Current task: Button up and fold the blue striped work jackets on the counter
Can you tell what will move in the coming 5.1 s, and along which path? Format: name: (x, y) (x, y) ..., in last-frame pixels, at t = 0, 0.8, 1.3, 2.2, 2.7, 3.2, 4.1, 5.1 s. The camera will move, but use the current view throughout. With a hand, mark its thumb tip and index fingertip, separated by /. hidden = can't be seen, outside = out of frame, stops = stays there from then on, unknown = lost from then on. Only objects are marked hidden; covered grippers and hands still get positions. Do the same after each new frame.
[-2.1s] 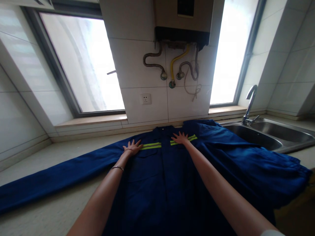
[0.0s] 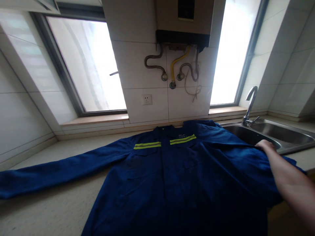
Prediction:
blue work jacket with yellow-green stripes: hidden (169, 179) (169, 180) (166, 181) (166, 182) (166, 182) (164, 185) (168, 177)

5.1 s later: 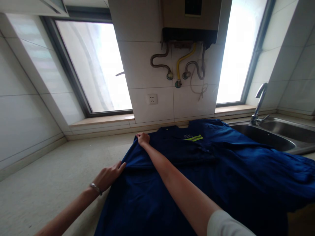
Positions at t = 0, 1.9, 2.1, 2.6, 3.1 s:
left hand: (114, 169)/(124, 165) (145, 150)/(145, 144) (141, 150)/(143, 145) (142, 147)/(142, 142) (148, 150)/(146, 144)
right hand: (138, 135)/(137, 136) (181, 157)/(179, 148) (179, 159)/(178, 149) (182, 157)/(183, 147) (188, 152)/(187, 145)

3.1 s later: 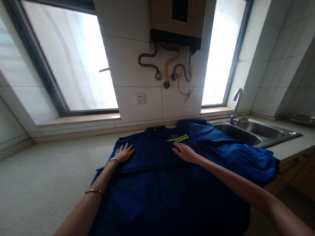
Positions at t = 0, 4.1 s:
left hand: (134, 151)/(133, 145) (158, 146)/(156, 145)

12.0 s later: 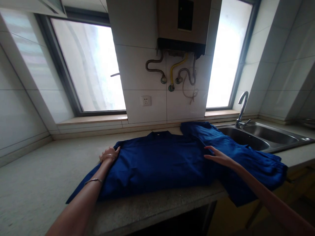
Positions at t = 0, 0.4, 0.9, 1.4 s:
blue work jacket with yellow-green stripes: (161, 162) (160, 167) (157, 168) (166, 177)
left hand: (121, 146)/(114, 150) (116, 149)/(108, 153) (115, 150)/(107, 151) (121, 158)/(119, 154)
right hand: (206, 155)/(206, 148) (219, 186)/(214, 181) (215, 161)/(211, 160) unknown

